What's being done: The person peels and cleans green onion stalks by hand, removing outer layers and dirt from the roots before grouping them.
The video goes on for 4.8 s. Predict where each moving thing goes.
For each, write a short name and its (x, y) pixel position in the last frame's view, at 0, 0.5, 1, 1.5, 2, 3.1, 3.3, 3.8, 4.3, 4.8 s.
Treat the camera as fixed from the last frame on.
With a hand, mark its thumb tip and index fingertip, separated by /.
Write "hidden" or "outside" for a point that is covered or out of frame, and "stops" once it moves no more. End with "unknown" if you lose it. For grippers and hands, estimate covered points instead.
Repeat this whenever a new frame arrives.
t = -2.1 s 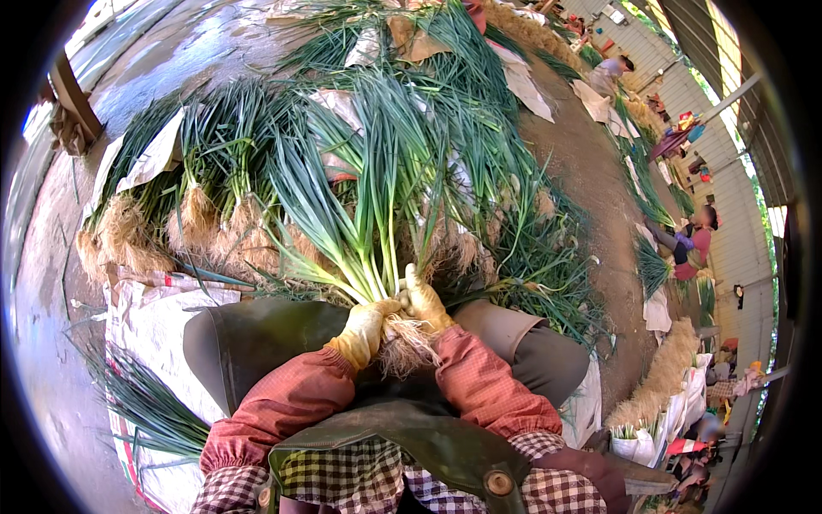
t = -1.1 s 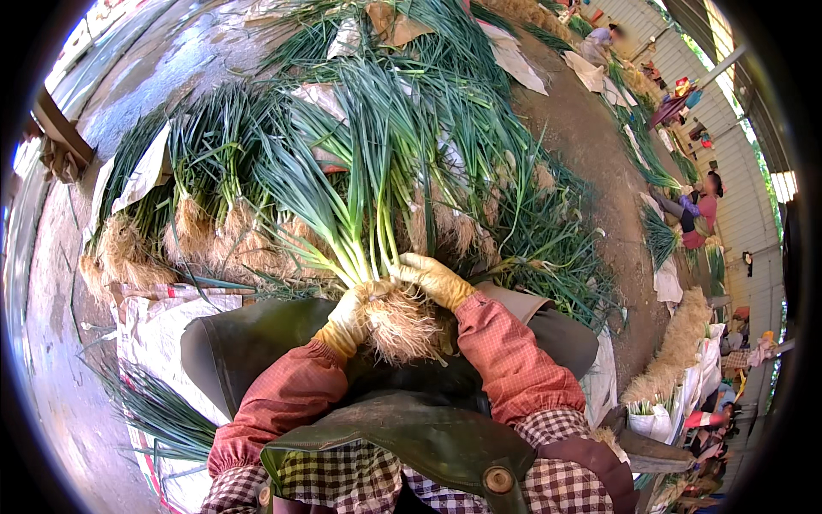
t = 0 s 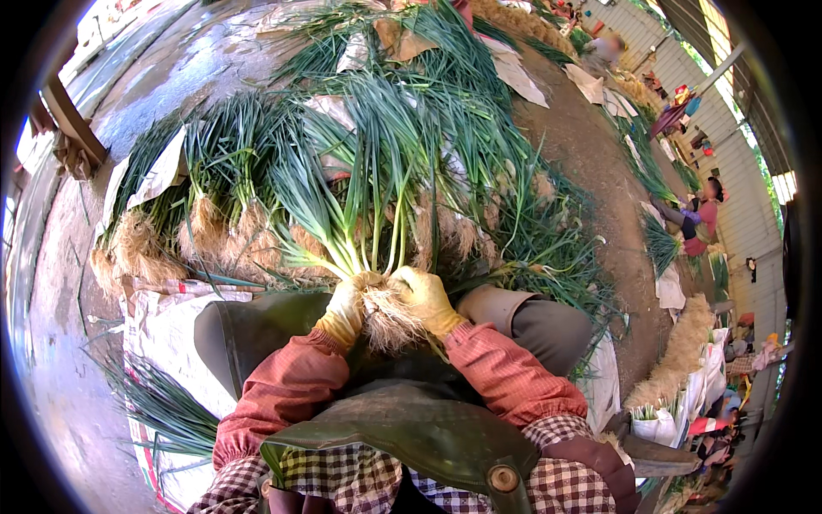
large bunch of green onions: (362, 221) (409, 205) (498, 197) (453, 203) (334, 211) (186, 410) (163, 358) stops
small bunch of green onions: hidden hidden hidden hidden hidden hidden hidden (355, 161) (355, 161) (373, 156)
left hand: (375, 277)/(384, 276) (422, 274)/(431, 267) (391, 308)/(397, 312) (427, 262)/(407, 230) (171, 266)/(175, 254) (270, 424)/(264, 424) (249, 442)/(248, 438) (228, 438)/(225, 438) (305, 197)/(308, 197) (394, 191)/(393, 195)
right hand: (392, 286)/(395, 281) (454, 185)/(399, 175) (520, 184)/(507, 177) (459, 194)/(445, 189) (529, 183)/(518, 176) (468, 210)/(461, 208) (448, 224)/(441, 221) (388, 293)/(373, 279) (446, 229)/(450, 222) (413, 203)/(434, 204)

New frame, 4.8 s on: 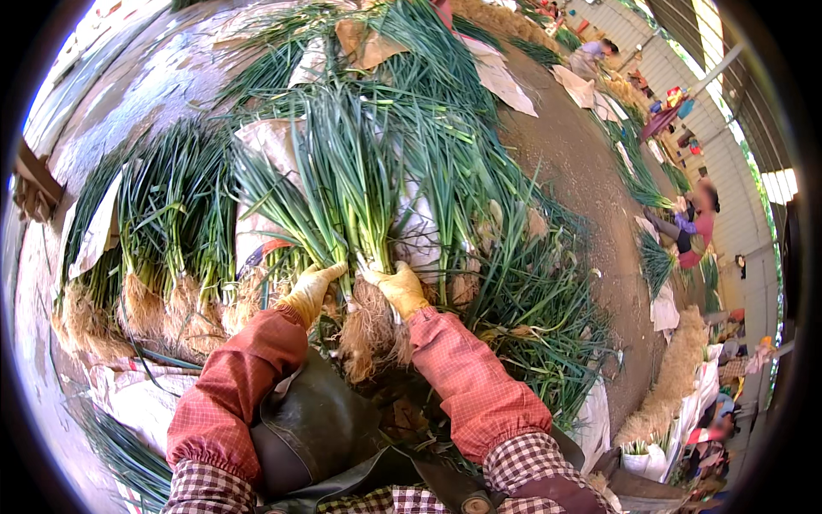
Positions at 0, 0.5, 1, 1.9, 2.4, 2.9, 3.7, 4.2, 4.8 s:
small bunch of green onions: (302, 225) (309, 222) (271, 247) (261, 250) (251, 275) (272, 271) (250, 298) (258, 282) (247, 261)
left hand: (336, 264)/(336, 267) (347, 263)/(345, 264) (303, 331)/(301, 312) (274, 311)/(281, 311) (295, 318)/(291, 308) (296, 321)/(300, 324) (308, 373)/(307, 362) (292, 325)/(297, 333) (291, 327)/(298, 322)
right hand: (363, 275)/(391, 267) (450, 243)/(471, 223) (302, 324)/(304, 311) (372, 247)/(399, 228) (278, 307)/(285, 308) (426, 262)/(420, 265) (323, 236)/(314, 238) (351, 271)/(349, 275) (292, 301)/(299, 285)

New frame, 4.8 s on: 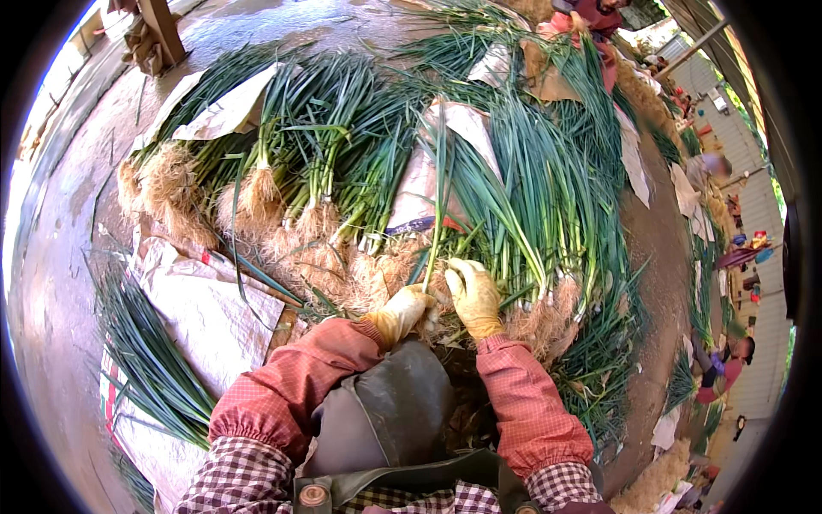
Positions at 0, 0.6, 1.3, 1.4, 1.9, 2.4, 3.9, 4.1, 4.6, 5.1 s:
small bunch of green onions: (437, 225) (447, 231) (454, 233) (450, 230) (429, 223) (423, 238) (434, 244) (434, 248) (437, 242) (461, 250)
left hand: (439, 302)/(444, 300) (445, 290)/(446, 307) (443, 294)/(455, 291) (444, 304)/(454, 304) (431, 278)/(433, 289) (435, 303)/(442, 299) (447, 307)/(450, 305) (438, 318)/(439, 307) (426, 295)/(427, 299) (454, 320)/(454, 316)
right hand: (448, 278)/(458, 267) (516, 278)/(515, 283) (474, 295)/(468, 274) (453, 281)/(440, 267) (459, 346)/(465, 350) (439, 289)/(435, 286) (424, 331)/(421, 335) (457, 303)/(462, 291) (443, 322)/(438, 324) (551, 226)/(562, 216)

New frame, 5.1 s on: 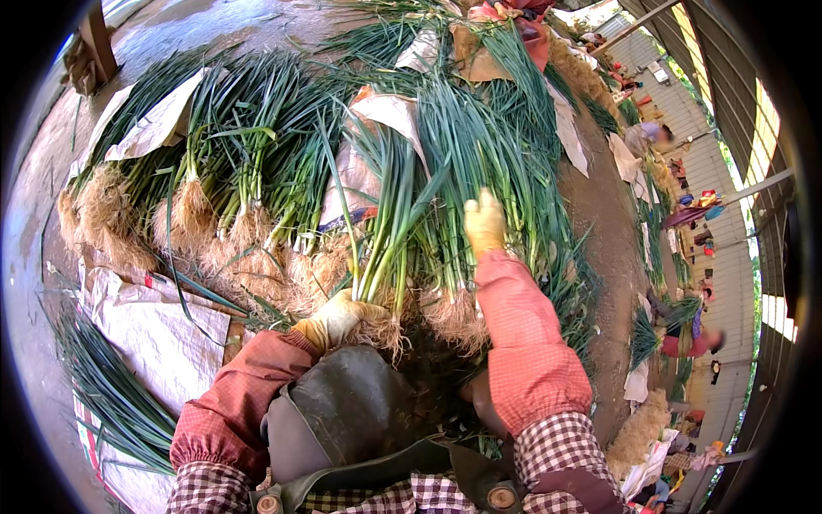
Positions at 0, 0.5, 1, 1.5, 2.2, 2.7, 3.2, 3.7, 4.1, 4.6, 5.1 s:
small bunch of green onions: (383, 238) (363, 237) (362, 236) (359, 229) (357, 230) (391, 231) (373, 239) (371, 241) (370, 239) (398, 240) (379, 241)
left hand: (386, 310)/(386, 306) (366, 298)/(373, 300) (369, 313)/(375, 302) (364, 310)/(367, 302) (368, 295)/(367, 292) (393, 300)/(391, 296) (381, 314)/(377, 306) (379, 305)/(373, 295) (379, 299)/(375, 294) (385, 309)/(390, 313) (373, 304)/(378, 300)
right hand: (474, 201)/(486, 190) (394, 264)/(368, 265) (392, 272)/(385, 275) (424, 397)/(434, 396) (658, 228)/(646, 227) (519, 296)/(530, 293) (377, 328)/(378, 319) (380, 310)/(383, 299) (378, 298)/(390, 285) (408, 310)/(405, 303) (424, 264)/(415, 270)

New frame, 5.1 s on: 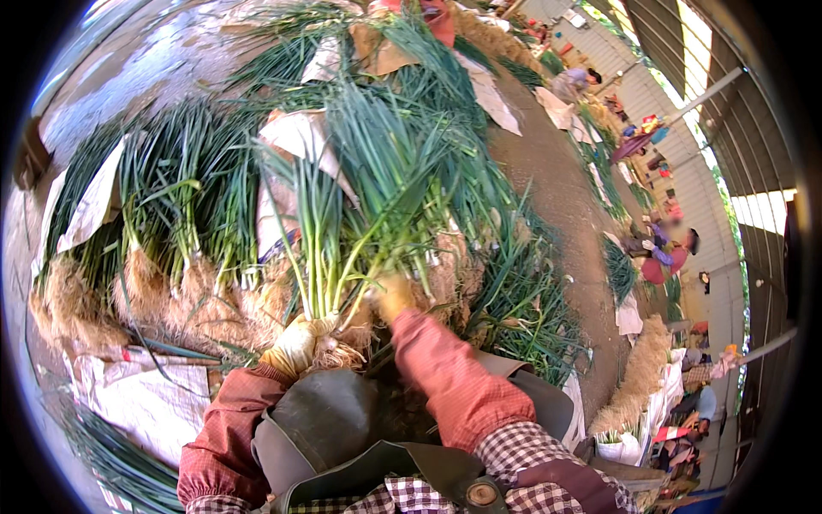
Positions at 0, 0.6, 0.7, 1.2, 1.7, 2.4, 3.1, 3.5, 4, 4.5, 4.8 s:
small bunch of green onions: (324, 257) (330, 265) (327, 266) (330, 266) (338, 260) (326, 261) (344, 265) (331, 257) (313, 257) (322, 255) (309, 254)
left hand: (333, 318)/(338, 313) (353, 328)/(353, 315) (348, 333)/(349, 319) (351, 327)/(353, 321) (352, 328)/(353, 320) (343, 332)/(342, 317) (339, 360)/(338, 345) (347, 331)/(354, 320) (337, 325)/(334, 323) (345, 332)/(339, 327) (336, 319)/(333, 316)
right hand: (376, 266)/(369, 275) (362, 295)/(353, 301) (374, 280)/(367, 283) (376, 277)/(367, 286) (391, 274)/(398, 246) (341, 322)/(348, 323) (438, 173)/(435, 177) (422, 299)/(437, 298) (354, 277)/(352, 283) (375, 264)/(369, 249) (428, 385)/(427, 381)

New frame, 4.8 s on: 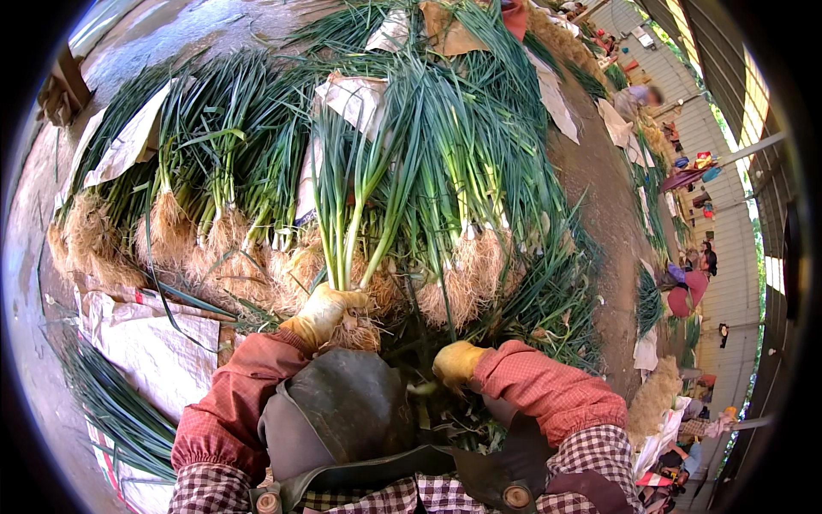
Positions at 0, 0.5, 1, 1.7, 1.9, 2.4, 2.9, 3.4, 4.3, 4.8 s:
small bunch of green onions: (352, 225) (358, 235) (362, 237) (367, 237) (362, 237) (356, 233) (355, 224) (349, 228) (339, 225) (347, 228)
left hand: (367, 298)/(364, 294) (365, 313)/(362, 300) (368, 310)/(371, 309) (368, 307)/(372, 307) (372, 303)/(372, 306) (369, 304)/(376, 296) (375, 290)/(371, 283) (373, 305)/(372, 304) (360, 296)/(365, 288) (365, 299)/(369, 294)
right hand: (444, 382)/(445, 377) (375, 333)/(381, 334) (390, 266)/(376, 267) (386, 316)/(387, 314) (409, 333)/(410, 326) (382, 265)/(379, 265) (430, 377)/(434, 376) (349, 422)/(343, 401) (443, 232)/(451, 237) (374, 269)/(380, 266)

